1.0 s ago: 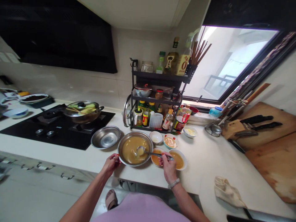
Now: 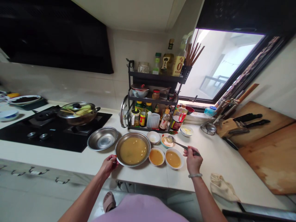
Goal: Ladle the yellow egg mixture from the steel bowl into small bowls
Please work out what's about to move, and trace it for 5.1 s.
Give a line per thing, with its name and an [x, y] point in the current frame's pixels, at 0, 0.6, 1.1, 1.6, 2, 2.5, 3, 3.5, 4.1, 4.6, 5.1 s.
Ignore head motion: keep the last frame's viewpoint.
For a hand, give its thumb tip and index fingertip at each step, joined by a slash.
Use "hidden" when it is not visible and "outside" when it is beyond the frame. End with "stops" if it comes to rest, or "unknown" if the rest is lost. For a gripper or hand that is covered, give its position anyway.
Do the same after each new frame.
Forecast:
metal ladle: [182, 146] [152, 148] [142, 152] [162, 149] [182, 146] [171, 143] [151, 152] [158, 150] [182, 145] [158, 145] [145, 153]
right hand: [188, 146]/[188, 147] [160, 155]/[156, 153] [149, 150]/[147, 150] [171, 148]/[170, 150] [189, 146]/[189, 147] [177, 152]/[174, 149] [156, 152]/[154, 152] [166, 148]/[166, 149] [188, 145]/[188, 145] [167, 153]/[164, 150] [152, 151]/[150, 152]

